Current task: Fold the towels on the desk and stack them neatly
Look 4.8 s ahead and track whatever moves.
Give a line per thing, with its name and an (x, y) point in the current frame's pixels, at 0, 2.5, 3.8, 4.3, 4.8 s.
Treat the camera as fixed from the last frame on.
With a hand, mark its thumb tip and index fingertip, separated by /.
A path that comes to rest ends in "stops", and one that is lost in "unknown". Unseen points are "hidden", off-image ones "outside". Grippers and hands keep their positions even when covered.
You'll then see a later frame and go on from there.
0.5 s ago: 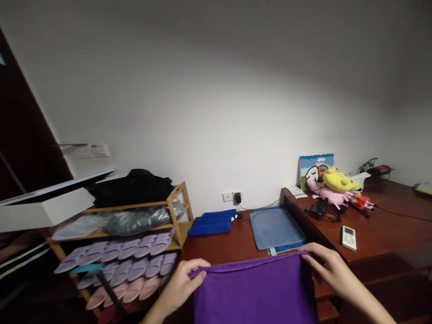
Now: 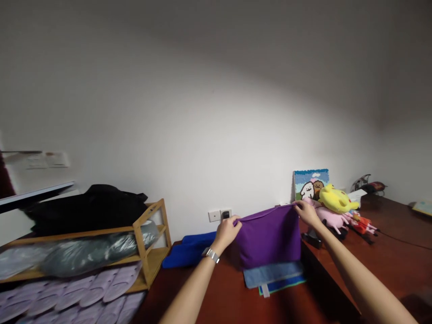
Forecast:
purple towel: (270, 238) (272, 259) stops
blue towel: (186, 257) (186, 257) hidden outside outside
left hand: (238, 224)/(242, 222) outside/(178, 320) outside outside outside
right hand: (296, 207)/(291, 206) (271, 285)/(273, 271) unknown

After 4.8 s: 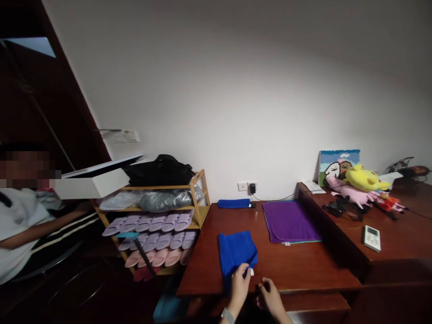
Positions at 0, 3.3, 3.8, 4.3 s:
blue towel: (237, 254) (248, 261) (253, 256) (250, 256)
right hand: (256, 279)/(258, 280) (298, 235)/(299, 237) (301, 229)/(301, 233) (254, 241)/(251, 237)

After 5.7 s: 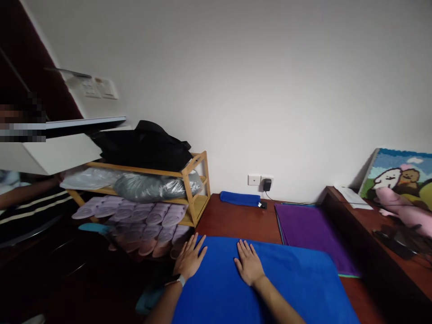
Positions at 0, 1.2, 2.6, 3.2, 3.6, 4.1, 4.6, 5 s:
right hand: (235, 257)/(238, 242) (237, 258)/(239, 243) (286, 292)/(286, 272) (269, 311)/(268, 283) (296, 318)/(293, 290) (304, 303)/(301, 277) (233, 261)/(237, 245) (238, 260)/(241, 245)

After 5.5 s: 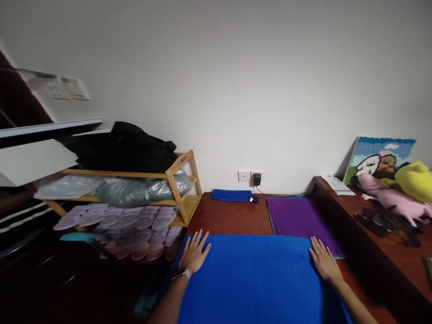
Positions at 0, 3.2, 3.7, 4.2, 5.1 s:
blue towel: (253, 279) (214, 284) (210, 298) outside outside
right hand: (308, 250)/(309, 238) (187, 245)/(182, 244) (200, 272)/(199, 269) (323, 286)/(312, 272) outside/(381, 317)

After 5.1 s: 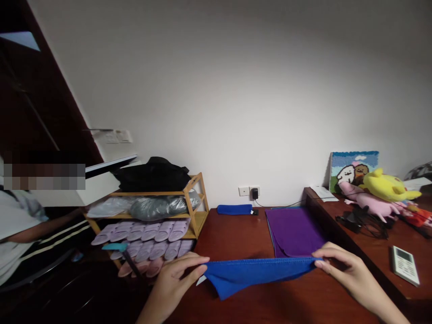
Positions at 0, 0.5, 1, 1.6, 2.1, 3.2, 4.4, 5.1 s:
blue towel: (257, 273) (242, 260) (241, 266) (231, 270) (228, 279) stops
left hand: (206, 267)/(208, 262) (210, 225)/(211, 224) (231, 282)/(235, 266) (237, 289)/(240, 271) (246, 290)/(247, 271) (258, 254)/(259, 245) (254, 258)/(254, 247) (223, 252)/(221, 242)
right hand: (316, 264)/(313, 260) (272, 220)/(269, 218) (247, 285)/(249, 269) (250, 276)/(255, 260) (255, 263)/(257, 252) (258, 257)/(260, 247) stops

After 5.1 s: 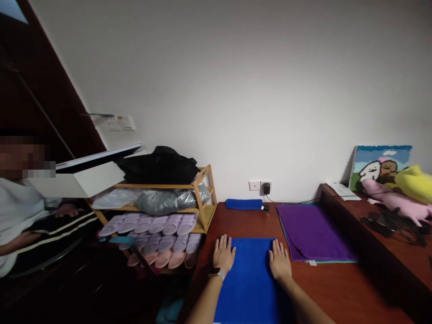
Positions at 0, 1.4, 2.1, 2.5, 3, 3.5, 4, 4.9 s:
left hand: (234, 248)/(232, 238) (269, 281)/(266, 261) (226, 291)/(220, 272) (225, 290)/(221, 271) (279, 291)/(277, 271) (221, 291)/(218, 272) (220, 293)/(217, 273) (228, 265)/(222, 253)
right hand: (271, 253)/(274, 242) (278, 284)/(278, 266) (276, 282)/(276, 265) (276, 296)/(279, 278) (275, 299)/(274, 281) (276, 298)/(279, 280) (271, 269)/(275, 255) (272, 269)/(276, 256)

